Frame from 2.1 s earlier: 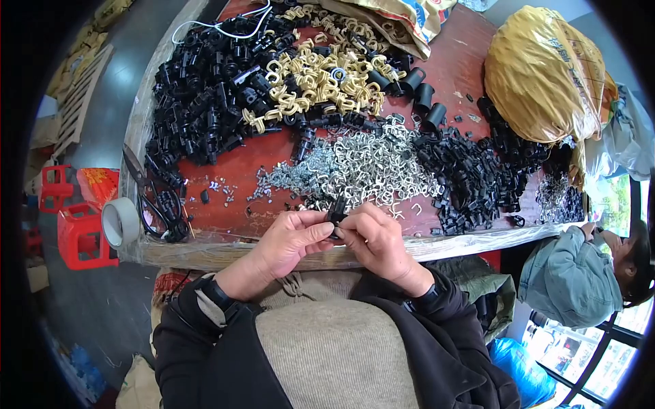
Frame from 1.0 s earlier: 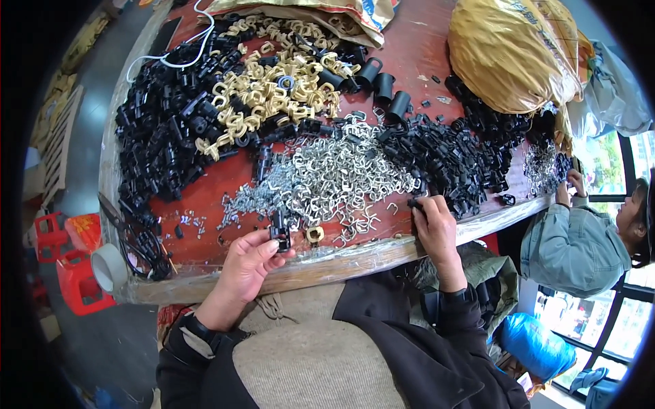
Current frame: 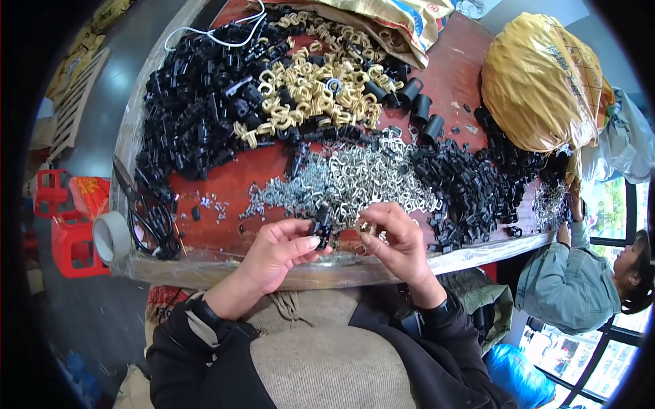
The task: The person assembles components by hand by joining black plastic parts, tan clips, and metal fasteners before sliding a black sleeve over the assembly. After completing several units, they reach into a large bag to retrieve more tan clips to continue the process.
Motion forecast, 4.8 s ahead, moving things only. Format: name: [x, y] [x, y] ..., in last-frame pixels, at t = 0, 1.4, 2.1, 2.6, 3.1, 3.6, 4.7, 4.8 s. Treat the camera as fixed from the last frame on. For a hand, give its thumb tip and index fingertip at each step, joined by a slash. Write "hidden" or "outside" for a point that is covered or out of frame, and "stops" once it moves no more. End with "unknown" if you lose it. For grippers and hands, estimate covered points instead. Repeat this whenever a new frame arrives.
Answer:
black plastic core: [322, 226] [345, 279] [344, 257] [340, 249] [345, 225] [350, 228] [333, 219] [334, 218]
tan plastic clip: [366, 228] [340, 288] [341, 267] [339, 259] [345, 239] [345, 235] [321, 222] [322, 220]
small black plastic insert: hidden hidden hidden hidden [373, 228] [351, 235] hidden hidden
black cylindrical sleeve: [432, 129] [432, 129] [432, 129] [432, 129] [432, 129] [432, 129] [441, 125] [452, 131]
left hand: [312, 240]/[320, 228] [332, 288]/[339, 286] [332, 265]/[339, 259] [329, 258]/[336, 250] [335, 240]/[341, 229] [342, 236]/[352, 236] [321, 227]/[325, 219] [322, 225]/[327, 217]
right hand: [363, 238]/[363, 217] [390, 259]/[399, 232] [427, 221]/[431, 213] [426, 224]/[429, 219] [379, 230]/[375, 221] [348, 245]/[353, 229] [437, 129]/[454, 113] [454, 135]/[466, 123]

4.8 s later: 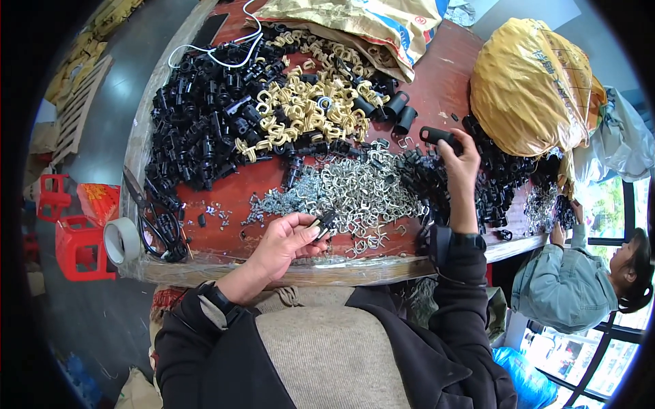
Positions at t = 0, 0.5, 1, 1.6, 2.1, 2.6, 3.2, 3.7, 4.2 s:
black plastic core: [325, 222] [329, 240] [320, 241] hidden hidden hidden hidden hidden hidden
tan plastic clip: [314, 224] [324, 237] [321, 240] hidden hidden hidden hidden hidden hidden
black cylindrical sleeve: [438, 138] [364, 230] [352, 242] [345, 241] [342, 264] [451, 276] hidden hidden hidden
black plastic core: [292, 171] [292, 171] [292, 171] [292, 171] [292, 171] [292, 171] [293, 167] [246, 218] [245, 218]
left hand: [314, 228]/[319, 221] [322, 239]/[330, 230] [322, 242]/[329, 233] [323, 236]/[324, 217] [333, 261]/[323, 208] [320, 233]/[311, 192] [292, 175]/[290, 160] [223, 208]/[231, 203] [238, 219]/[250, 208]
right hand: [439, 142]/[451, 130] [377, 236]/[378, 212] [359, 258]/[366, 236] [349, 256]/[357, 237] [337, 302]/[320, 232] [451, 270]/[453, 258] [420, 251]/[422, 240] [278, 226]/[272, 219] [274, 226]/[273, 223]

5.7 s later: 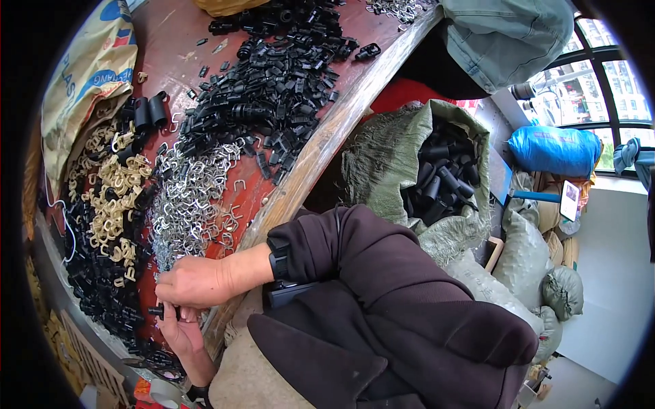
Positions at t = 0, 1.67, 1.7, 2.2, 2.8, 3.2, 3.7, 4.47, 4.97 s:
black plastic core: [160, 311] [198, 278] [198, 277] [194, 273] [182, 272] [182, 273] [189, 276] [195, 264] [204, 268]
U-shaped metal fastener: hidden hidden hidden hidden [201, 252] [200, 260] [202, 265] [206, 273] hidden
left hand: [164, 301]/[168, 296] [200, 284]/[207, 269] [199, 285]/[206, 270] [194, 284]/[201, 269] [184, 283]/[187, 264] [184, 284]/[185, 263] [189, 288]/[193, 268] [199, 277]/[205, 259] [199, 282]/[200, 266]
right hand: [177, 305]/[174, 293] [210, 270]/[201, 270] [208, 266]/[199, 264] [202, 212]/[206, 205] [197, 247]/[200, 251] [195, 255]/[197, 256] [203, 261]/[206, 261] [209, 272]/[207, 265] [402, 175]/[405, 170]

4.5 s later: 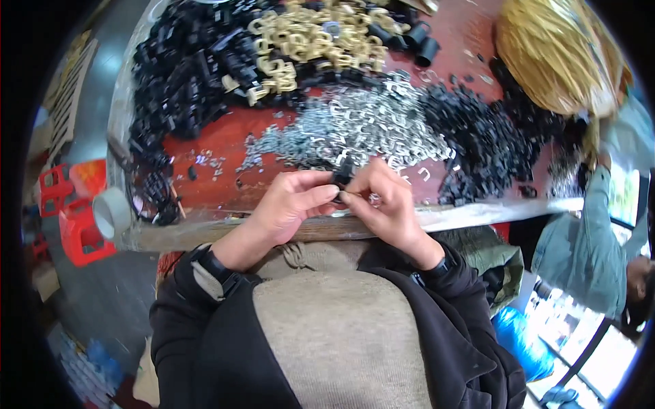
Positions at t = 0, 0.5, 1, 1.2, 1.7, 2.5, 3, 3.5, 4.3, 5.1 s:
black plastic core: [343, 176] [323, 180] [321, 179] [324, 180] [327, 182] [331, 184] [302, 181] [292, 172] [283, 167] [288, 154]
black cylindrical sleeved assembly: hidden hidden [476, 287] [488, 294] [487, 301] hidden hidden hidden hidden hidden
left hand: [328, 187]/[336, 177] [311, 186]/[319, 174] [310, 184]/[316, 173] [313, 185]/[319, 173] [315, 186]/[321, 175] [318, 188]/[327, 177] [291, 187]/[302, 179] [279, 184]/[291, 172] [271, 183]/[280, 171] [274, 169]/[289, 156]
right hand: [343, 195]/[353, 190] [478, 268]/[483, 268] [471, 292]/[484, 279] [483, 296]/[495, 284] [497, 305]/[498, 289] [500, 278]/[507, 278] [392, 185]/[391, 177] [353, 189]/[351, 182] [297, 98]/[295, 88] [312, 161]/[308, 150]

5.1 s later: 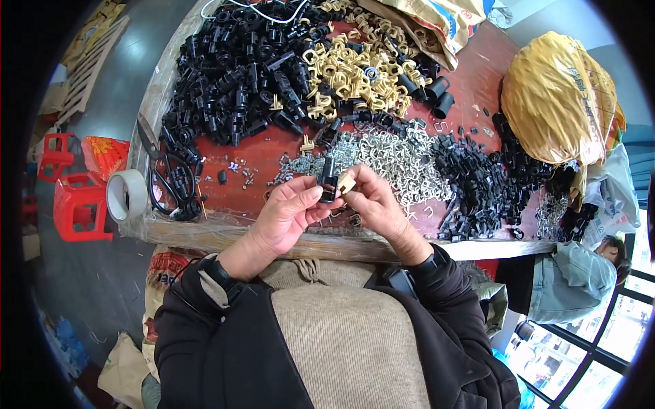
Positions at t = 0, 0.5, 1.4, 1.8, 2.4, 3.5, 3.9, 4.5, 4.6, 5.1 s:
black plastic core: [329, 179] [336, 187] [341, 194] [339, 190] [348, 194] [349, 195] [354, 201] [349, 203] [358, 213] hidden
tan plastic clip: [346, 183] [348, 196] [339, 203] [336, 200] [347, 201] [336, 200] [339, 203] [337, 201] [345, 208] [345, 209]
small black plastic insert: hidden hidden hidden [426, 159] [354, 201] hidden hidden hidden hidden hidden
black cylindrical sleeve: [443, 105] [443, 105] [443, 105] [443, 105] [443, 105] [462, 121] [489, 181] [385, 206] [383, 213] [362, 218]
left hand: [315, 189]/[327, 181] [323, 198]/[330, 185] [334, 203]/[341, 198] [329, 200]/[336, 196] [340, 205]/[347, 199] [339, 204]/[342, 195] [342, 208]/[345, 194] [342, 206]/[349, 198] [347, 212]/[353, 203] [350, 213]/[353, 205]
right hand: [345, 189]/[344, 179] [357, 192]/[353, 193] [420, 165]/[422, 157] [426, 164]/[426, 158] [352, 209]/[356, 194] [457, 125]/[466, 113] [507, 176]/[492, 150] [383, 201]/[375, 189] [377, 207]/[373, 199] [367, 197]/[366, 195]

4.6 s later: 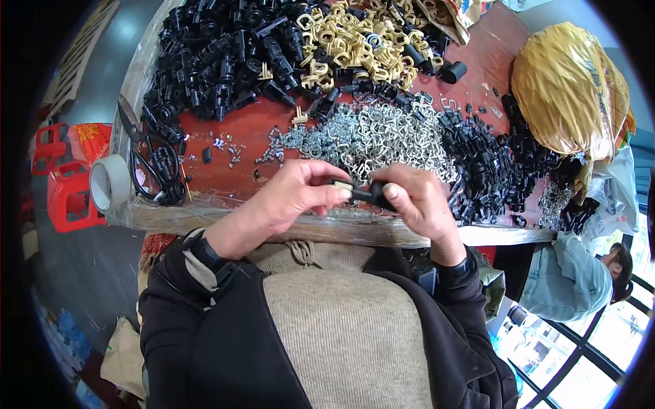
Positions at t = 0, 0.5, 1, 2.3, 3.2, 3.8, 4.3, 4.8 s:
black cylindrical sleeve: [385, 195] [362, 200] [364, 209] [482, 292] hidden hidden hidden hidden
black plastic core: [323, 103] [323, 103] [323, 103] [328, 98] [252, 146] [284, 174] [302, 183] [309, 188]
left hand: [345, 192]/[352, 182] [348, 193]/[352, 184] [351, 194]/[354, 190] [329, 113]/[326, 84] [260, 153]/[275, 135] [277, 184]/[305, 158] [303, 198]/[324, 176] [304, 193]/[325, 178]
right hand: [379, 189]/[374, 178] [368, 176]/[367, 174] [379, 163]/[353, 176] [478, 287]/[485, 286] [358, 207]/[357, 201] [376, 193]/[379, 189] [376, 204]/[369, 196] [365, 203]/[362, 196]

